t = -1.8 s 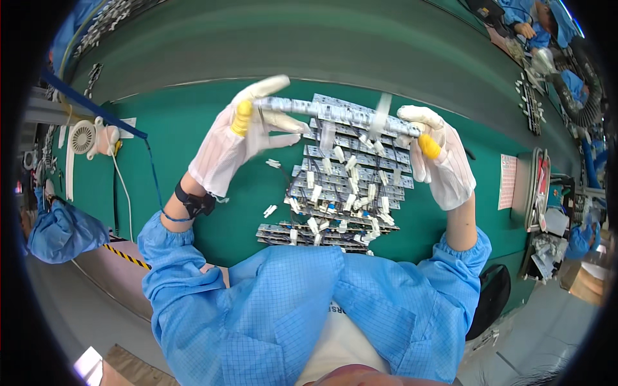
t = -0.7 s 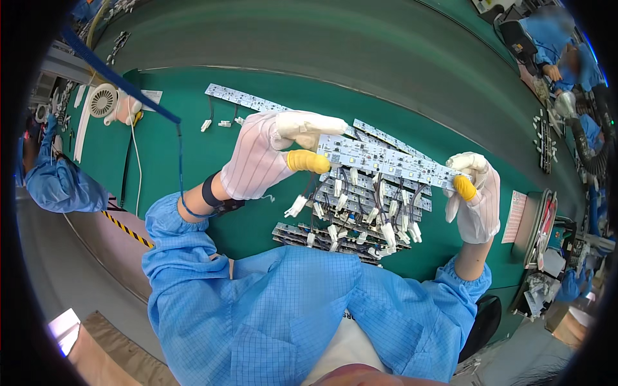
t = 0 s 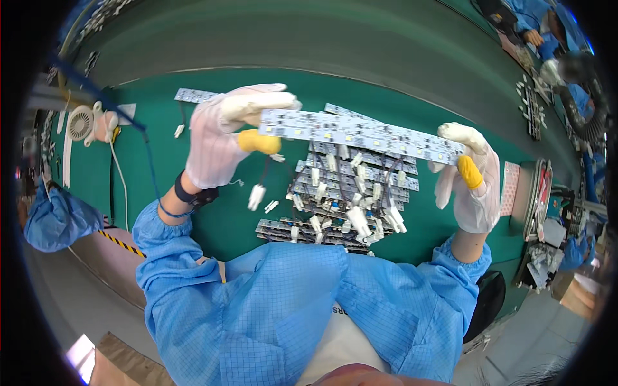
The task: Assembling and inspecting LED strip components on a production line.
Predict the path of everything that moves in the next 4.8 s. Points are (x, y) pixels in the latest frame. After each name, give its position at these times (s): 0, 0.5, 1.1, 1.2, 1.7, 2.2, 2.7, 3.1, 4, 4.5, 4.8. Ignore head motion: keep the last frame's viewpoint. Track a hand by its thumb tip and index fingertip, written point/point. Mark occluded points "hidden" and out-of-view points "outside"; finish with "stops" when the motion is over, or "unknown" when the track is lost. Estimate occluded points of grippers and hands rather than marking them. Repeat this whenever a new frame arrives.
white LED circuit strip with wire connectors: (365, 134) (374, 137) (379, 137) (376, 137) (362, 132) (359, 124) (360, 133) (367, 133) (355, 123) (368, 116) (363, 116)
left hand: (281, 139)/(288, 102) (272, 121)/(274, 85) (276, 108)/(277, 79) (276, 111)/(278, 83) (275, 133)/(274, 89) (284, 122)/(280, 79) (291, 144)/(287, 92) (276, 102)/(285, 72) (280, 124)/(295, 104) (264, 94)/(282, 75) (275, 102)/(289, 92)
right hand: (474, 169)/(445, 120) (464, 168)/(440, 130) (484, 193)/(437, 140) (478, 190)/(433, 141) (465, 164)/(437, 124) (459, 168)/(436, 129) (472, 173)/(436, 122) (474, 200)/(421, 140) (454, 140)/(427, 116) (465, 155)/(425, 139) (464, 150)/(428, 125)

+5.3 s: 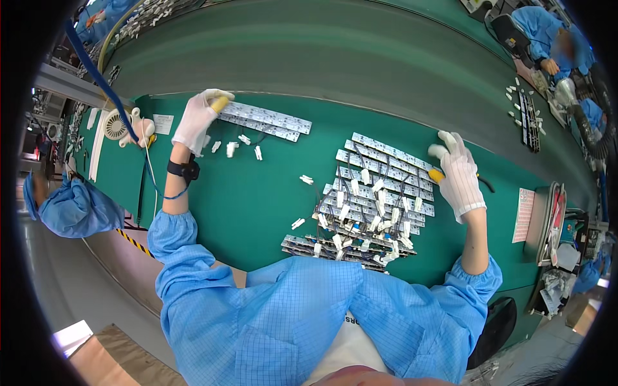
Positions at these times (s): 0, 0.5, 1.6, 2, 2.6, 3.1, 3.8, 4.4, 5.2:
white LED circuit strip with wire connectors: (395, 152) (395, 152) (389, 159) (385, 159) (386, 162) (389, 157) (383, 157) (380, 147) (381, 154)
left hand: (226, 98)/(227, 95) (329, 144)/(334, 122) (326, 173)/(325, 133) (315, 160)/(320, 122) (305, 145)/(308, 115) (304, 135)/(308, 110) (320, 168)/(325, 127) (315, 137)/(317, 108) (309, 119)/(311, 98)
right hand: (437, 169)/(434, 150) (444, 172)/(441, 155) (471, 172)/(460, 148) (477, 185)/(461, 153) (465, 189)/(458, 159) (471, 197)/(447, 165) (468, 179)/(454, 148) (458, 183)/(448, 152) (471, 206)/(436, 160)

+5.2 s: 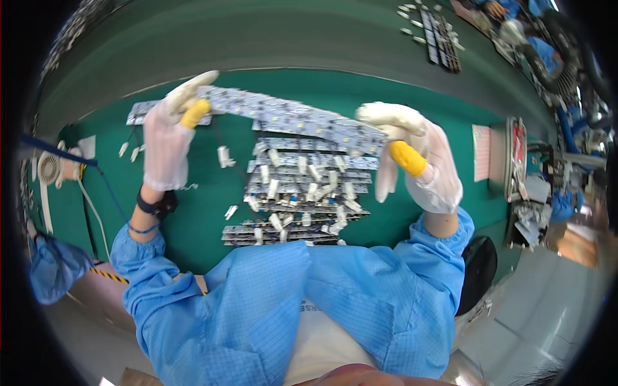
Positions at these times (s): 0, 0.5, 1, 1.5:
white LED circuit strip with wire connectors: (293, 117) (293, 105) (291, 99) (298, 100)
left hand: (208, 101)/(209, 76) (210, 119)/(208, 81) (217, 125)/(224, 99) (196, 121)/(204, 93)
right hand: (417, 158)/(366, 108) (409, 118)/(379, 90) (393, 103)/(372, 94) (412, 125)/(366, 111)

